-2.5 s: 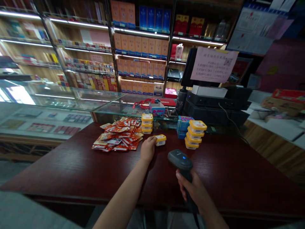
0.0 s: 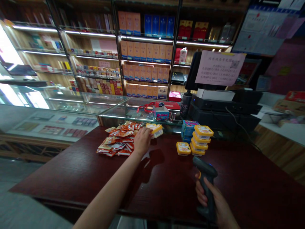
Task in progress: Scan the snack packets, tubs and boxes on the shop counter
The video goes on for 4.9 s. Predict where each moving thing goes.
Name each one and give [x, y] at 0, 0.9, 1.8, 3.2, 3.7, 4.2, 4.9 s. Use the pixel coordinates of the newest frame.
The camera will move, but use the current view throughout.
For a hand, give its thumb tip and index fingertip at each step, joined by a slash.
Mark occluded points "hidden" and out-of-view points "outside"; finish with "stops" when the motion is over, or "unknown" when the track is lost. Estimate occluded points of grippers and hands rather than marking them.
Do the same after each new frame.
black handheld barcode scanner: [206, 185] [185, 181] [206, 182] [207, 182] [207, 183] [205, 183] [191, 182]
yellow-lidded tub: [155, 130] [158, 148] [175, 141] [188, 143] stops
yellow-lidded tub: [152, 129] [152, 129] [152, 129] [152, 129] [152, 129] [151, 128] [161, 149]
left hand: [151, 134]/[152, 131] [153, 150]/[156, 148] [170, 146]/[173, 145] [183, 154]/[185, 144] [159, 138]/[161, 132] [147, 130]/[149, 130] [157, 151]/[158, 149]
right hand: [203, 178]/[197, 177] [175, 178]/[178, 179] [204, 174]/[197, 174] [205, 175]/[198, 174] [204, 176]/[198, 175] [203, 175]/[196, 174] [183, 177]/[182, 177]

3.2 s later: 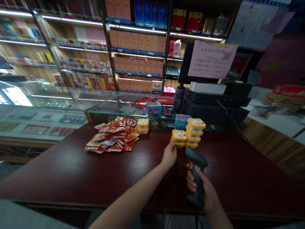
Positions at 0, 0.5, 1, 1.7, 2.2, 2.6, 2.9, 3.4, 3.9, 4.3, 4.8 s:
black handheld barcode scanner: [197, 174] [197, 175] [195, 175] [181, 175] [178, 177] [189, 176] [194, 175] [195, 176] [195, 177] [195, 176] [188, 177]
yellow-lidded tub: [143, 122] [143, 122] [143, 124] [153, 144] [153, 143] [155, 143] [172, 131] [182, 130] stops
yellow-lidded tub: [143, 130] [143, 130] [143, 130] [143, 130] [143, 130] [143, 130] [143, 130] [143, 130] [143, 130] [145, 129] [147, 141]
left hand: [175, 148]/[177, 138] [151, 133]/[153, 127] [139, 126]/[140, 125] [148, 147]/[150, 144] [149, 147]/[151, 143] [150, 146]/[153, 143] [167, 135]/[170, 132] [178, 135]/[181, 132] [146, 133]/[149, 131] [142, 131]/[143, 131] [142, 143]/[144, 142]
right hand: [195, 167]/[188, 167] [195, 169]/[189, 168] [194, 168]/[187, 167] [173, 171]/[173, 171] [169, 175]/[172, 177] [186, 171]/[180, 169] [193, 168]/[186, 168] [193, 170]/[187, 169] [192, 172]/[187, 170] [192, 172]/[187, 170] [184, 170]/[179, 170]

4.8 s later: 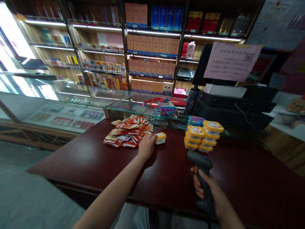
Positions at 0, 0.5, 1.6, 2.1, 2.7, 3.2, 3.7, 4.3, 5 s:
black handheld barcode scanner: [203, 177] [187, 175] [207, 176] [209, 176] [209, 176] [211, 176] [210, 180] [207, 175] [207, 175]
yellow-lidded tub: [160, 138] [158, 139] [177, 128] [199, 124] [201, 127] stops
left hand: [155, 140]/[157, 139] [154, 141]/[157, 139] [169, 132]/[173, 128] [193, 129]/[197, 125] [186, 133]/[192, 128] unknown
right hand: [199, 171]/[193, 170] [177, 173]/[180, 173] [205, 169]/[197, 169] [207, 168]/[200, 168] [208, 169]/[201, 168] [210, 169]/[203, 169] [208, 173]/[203, 172] [205, 173]/[201, 174] [205, 173]/[202, 173]

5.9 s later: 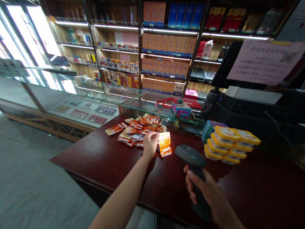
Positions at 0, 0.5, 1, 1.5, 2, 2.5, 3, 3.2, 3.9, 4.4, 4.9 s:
black handheld barcode scanner: [195, 174] [197, 172] [193, 168] [207, 166] [217, 171] [220, 170] [222, 171] [221, 171] [217, 171] stops
orange snack packet: [165, 144] [166, 144] [167, 143] [169, 147] [175, 150] [187, 141] [196, 138] stops
orange snack packet: hidden hidden hidden hidden hidden hidden hidden hidden hidden [154, 127] [178, 138]
left hand: [161, 134]/[160, 136] [162, 134]/[161, 136] [162, 135]/[163, 135] [165, 136]/[165, 137] [178, 160]/[177, 153] [189, 155]/[190, 146] [190, 149]/[192, 140] [176, 140]/[178, 137] [151, 133]/[141, 129] [152, 133]/[150, 135] [178, 145]/[172, 145]
right hand: [186, 170]/[186, 172] [187, 168]/[187, 169] [183, 165]/[185, 165] [202, 164]/[196, 162] [217, 167]/[207, 166] [220, 167]/[210, 165] [222, 165]/[213, 164] [221, 166]/[212, 165] [216, 167]/[208, 166] stops

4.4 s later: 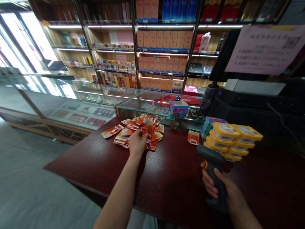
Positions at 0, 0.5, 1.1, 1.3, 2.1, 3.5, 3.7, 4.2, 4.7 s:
black handheld barcode scanner: [214, 174] [214, 173] [217, 173] [218, 172] [224, 170] [221, 171] [218, 175] [215, 177] [218, 175]
orange snack packet: [147, 128] [175, 138] [181, 141] [180, 140] [198, 136] stops
orange snack packet: hidden hidden hidden hidden hidden [174, 132] [167, 143] [171, 146] [177, 147]
left hand: [147, 134]/[145, 136] [175, 145]/[169, 145] [178, 150]/[173, 150] [177, 146]/[171, 147] [191, 139]/[190, 137] [166, 124]/[167, 128] [169, 134]/[168, 136] [172, 139]/[172, 141] [173, 134]/[172, 139]
right hand: [213, 169]/[204, 166] [212, 168]/[205, 165] [215, 167]/[207, 165] [217, 167]/[209, 164] [223, 166]/[214, 163] [220, 167]/[211, 164] [218, 170]/[208, 166] [213, 172]/[204, 172] [218, 169]/[207, 169]

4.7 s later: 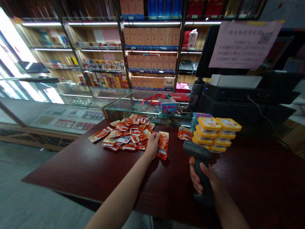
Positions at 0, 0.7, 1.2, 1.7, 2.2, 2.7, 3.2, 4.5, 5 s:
black handheld barcode scanner: [201, 169] [207, 164] [207, 163] [207, 164] [204, 166] [205, 166] [203, 166] [199, 169] [203, 168]
orange snack packet: [163, 146] [165, 140] [175, 138] [176, 132] stops
orange snack packet: hidden hidden [146, 135] [146, 135] [146, 135] [147, 135] [151, 140] [163, 141] [166, 137]
left hand: [161, 133]/[160, 138] [164, 137]/[166, 139] [173, 150]/[175, 145] [175, 142]/[179, 136] [146, 141]/[148, 139] [146, 137]/[148, 139] [151, 132]/[154, 135] [167, 142]/[168, 141] [168, 137]/[168, 135]
right hand: [200, 163]/[192, 164] [208, 159]/[199, 159] [208, 158]/[199, 158] [207, 158]/[199, 158] [204, 160]/[196, 160] [203, 159]/[196, 159] [202, 160]/[195, 160] [197, 165]/[191, 164] [202, 160]/[195, 160]

